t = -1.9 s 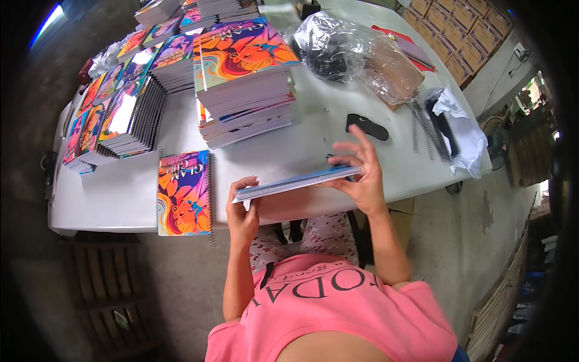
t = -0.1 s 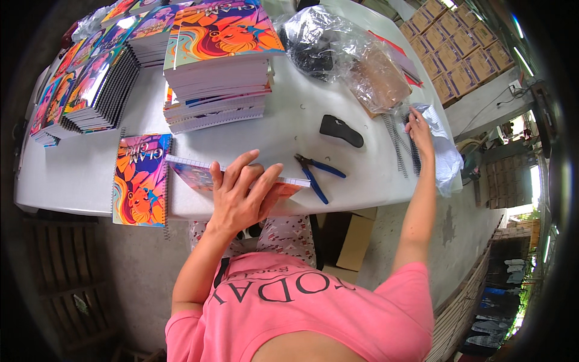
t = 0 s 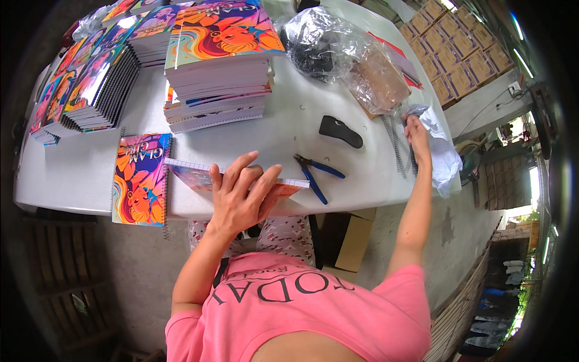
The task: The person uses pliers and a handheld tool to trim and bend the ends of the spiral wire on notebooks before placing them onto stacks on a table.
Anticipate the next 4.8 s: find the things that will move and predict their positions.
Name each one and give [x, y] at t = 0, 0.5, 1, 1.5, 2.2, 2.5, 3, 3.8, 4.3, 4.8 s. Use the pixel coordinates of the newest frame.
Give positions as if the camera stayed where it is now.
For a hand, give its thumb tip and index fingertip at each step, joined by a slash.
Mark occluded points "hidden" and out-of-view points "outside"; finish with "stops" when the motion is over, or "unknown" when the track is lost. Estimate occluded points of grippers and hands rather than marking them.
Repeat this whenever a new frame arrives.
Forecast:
black flat handheld tool: [341, 131] [341, 131] [341, 131] [341, 131] [336, 129] [342, 126] [297, 175] [328, 171] [312, 182] [272, 141]
black spiral wire coil: [407, 140] [338, 180] [331, 195] [316, 192] [322, 216] [319, 212] [324, 221] [283, 233] [296, 235] [293, 216]
left hand: [276, 183]/[279, 166] [281, 185]/[277, 164] [287, 186]/[284, 166] [285, 184]/[276, 155] [285, 197]/[268, 182] [288, 194]/[262, 185] [292, 197]/[266, 176] [269, 187]/[230, 155] [265, 180]/[228, 161] [271, 174]/[231, 167]
right hand: [407, 122]/[404, 116] [322, 180]/[320, 166] [319, 187]/[311, 178] [314, 191]/[314, 173] [352, 150]/[341, 130] [348, 138]/[347, 122] [319, 183]/[313, 178] [315, 159]/[308, 162] [302, 163]/[298, 162] [291, 163]/[279, 153]

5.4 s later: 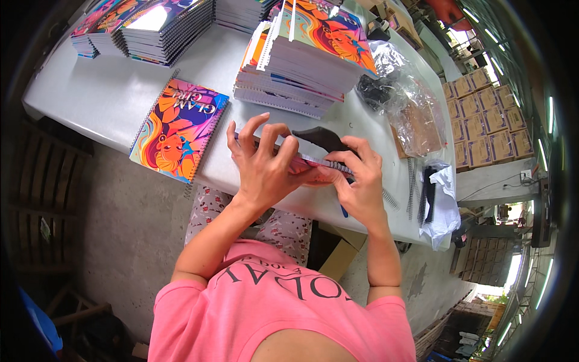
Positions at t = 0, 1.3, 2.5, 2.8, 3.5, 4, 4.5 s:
colorful Glam Girl notebook: [294, 161] [295, 162] [301, 171] [299, 176] [299, 170] [293, 177] [291, 183]
black flat handheld tool: [326, 140] [330, 142] [355, 142] [347, 186] [347, 181] [360, 138] [360, 138]
black spiral wire coil: [364, 181] [350, 178] [351, 198] [353, 211] [357, 205] [359, 208] [365, 202]
left hand: [318, 168]/[291, 152] [311, 168]/[292, 149] [312, 179]/[287, 152] [316, 187]/[282, 157] [319, 184]/[292, 157] [295, 208]/[295, 203] [310, 201]/[294, 198]
right hand: [325, 169]/[331, 159] [323, 175]/[333, 164] [354, 171]/[368, 138] [338, 190]/[348, 157] [352, 177]/[351, 167] [404, 242]/[424, 214] [322, 213]/[329, 200]

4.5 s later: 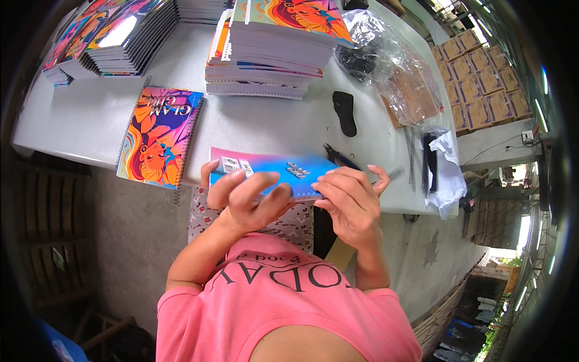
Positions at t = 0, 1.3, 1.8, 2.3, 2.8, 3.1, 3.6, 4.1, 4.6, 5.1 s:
colorful Glam Girl notebook: [274, 174] [289, 162] [291, 171] [295, 168] [302, 170] [308, 172] [306, 161] [302, 164] [291, 156] [293, 126]
black flat handheld tool: [344, 113] [344, 113] [344, 113] [385, 124] [343, 146] [353, 174] [311, 135] [304, 115] [368, 122] [369, 127]
blue-handled pliers: [340, 157] [340, 157] [340, 157] [340, 157] [340, 157] [340, 157] [340, 157] [340, 157] [340, 157] [339, 178]
black spiral wire coil: [357, 184] [371, 177] [351, 193] [350, 189] [348, 186] [340, 182] [319, 154] [311, 157] [296, 135] [304, 128]
left hand: [298, 191]/[279, 190] [310, 163]/[293, 157] [296, 178]/[270, 149] [304, 174]/[270, 146] [303, 169]/[279, 142] [308, 169]/[275, 138] [299, 159]/[259, 120] [296, 162]/[250, 115] [259, 126]/[248, 130] [274, 148]/[269, 124]
right hand: [313, 200]/[318, 186] [324, 168]/[320, 160] [369, 113]/[369, 104] [363, 133]/[358, 115] [328, 155]/[324, 148] [327, 153]/[318, 141] [312, 131]/[304, 115] [295, 125]/[280, 110] [366, 138]/[378, 118] [331, 182]/[340, 157]

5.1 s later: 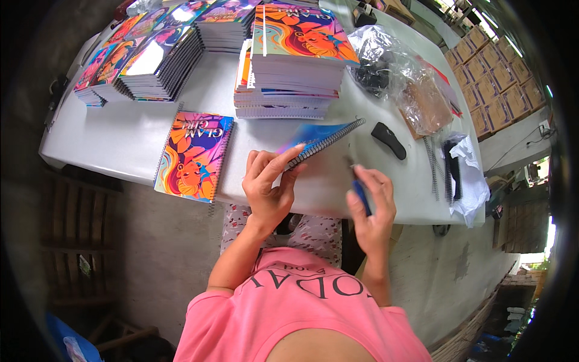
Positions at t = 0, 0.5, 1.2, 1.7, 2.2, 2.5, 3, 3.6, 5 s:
colorful Glam Girl notebook: [314, 143] [313, 145] [271, 217] [315, 162] [304, 172] [294, 177] [286, 196] [193, 173] [197, 161]
blue-handled pliers: [359, 188] [337, 184] [370, 176] [380, 173] stops
black spiral wire coil: [324, 144] [321, 146] [254, 235] [264, 165] [266, 173] [259, 181] [226, 207] [167, 203] [164, 157]
left hand: [299, 163]/[293, 142] [300, 163]/[232, 138] [168, 189]/[162, 148] [240, 114]/[256, 117] [241, 129]/[248, 123] [236, 137]/[243, 125] [209, 177]/[205, 171] [155, 182]/[146, 167] [194, 218]/[165, 173]
right hand: [352, 193]/[359, 168] [326, 198]/[331, 167] [361, 159]/[368, 144] [340, 162]/[343, 146] [342, 176]/[342, 158] [346, 185]/[337, 168] [324, 197]/[325, 178] [208, 150]/[198, 139] [218, 182]/[221, 148]

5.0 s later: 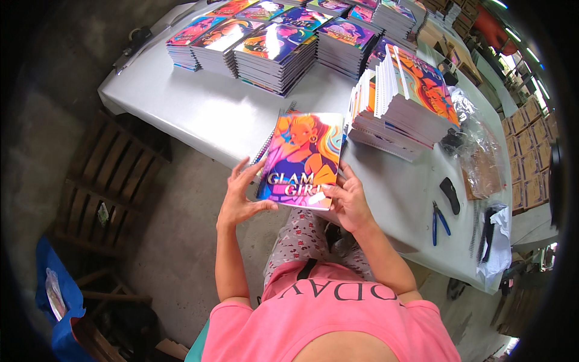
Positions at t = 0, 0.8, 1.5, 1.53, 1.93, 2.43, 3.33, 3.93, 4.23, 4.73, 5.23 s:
colorful Glam Girl notebook: [301, 161] [300, 150] [294, 147] stops
colorful Glam Girl notebook: [422, 86] [422, 86] [456, 99] [464, 108] [400, 197] [386, 186] [386, 186] [388, 185] stops
black flat handheld tool: [450, 195] [450, 195] [450, 195] [450, 195] [450, 195] [450, 195] [450, 195] [450, 195] [450, 195] [449, 190] [447, 232]
black spiral wire coil: [271, 145] [275, 131] [268, 133] stops
black spiral wire coil: hidden hidden hidden hidden [489, 226] [476, 224] [459, 212] [456, 221] [458, 223] [457, 231] [457, 237]
left hand: [278, 213]/[262, 160] [258, 178]/[263, 156] [358, 179]/[364, 149] [374, 188]/[383, 160] [409, 210]/[419, 202] [398, 202]/[404, 193] [421, 213]/[421, 190] [423, 216]/[422, 189] [423, 218]/[417, 186] [420, 218]/[409, 193] [421, 216]/[407, 190]
right hand: [322, 188]/[328, 157] [314, 180]/[329, 151] [473, 130]/[479, 128] [479, 139]/[484, 135] [442, 230]/[450, 213] [480, 217]/[481, 213] [440, 217]/[443, 206] [438, 225]/[436, 218] [442, 218]/[440, 208] [452, 203]/[452, 193] [441, 217]/[443, 211]

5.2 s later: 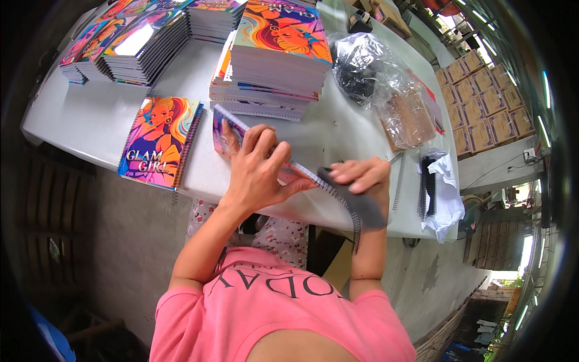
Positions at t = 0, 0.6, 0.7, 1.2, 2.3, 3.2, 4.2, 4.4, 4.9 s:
colorful Glam Girl notebook: [264, 152] [271, 158] [276, 163] [302, 179] [301, 174] [291, 178] [290, 138] [292, 136] [261, 149]
black flat handheld tool: [355, 199] [347, 150] [312, 166] [319, 154] [303, 135] [336, 133] [343, 138] stops
blue-handled pliers: [350, 183] [350, 183] [350, 183] [350, 183] [350, 183] [350, 183] [295, 194] [287, 190] [312, 188]
black spiral wire coil: [351, 213] [334, 189] [335, 202] [325, 193] [322, 179] [310, 168] [300, 137] [298, 136] [242, 128]
left hand: [311, 185]/[281, 157] [291, 170]/[261, 133] [286, 167]/[257, 136] [304, 176]/[276, 144] [292, 168]/[258, 125] [253, 132]/[248, 135] [265, 161]/[266, 138] [257, 165]/[266, 143] [210, 148]/[186, 123]
right hand: [344, 180]/[341, 175] [334, 163]/[326, 148] [327, 159]/[316, 148] [340, 164]/[331, 152] [314, 156]/[305, 139] [347, 152]/[346, 131] [289, 212]/[295, 182] [276, 211]/[280, 179] [303, 203]/[310, 179]

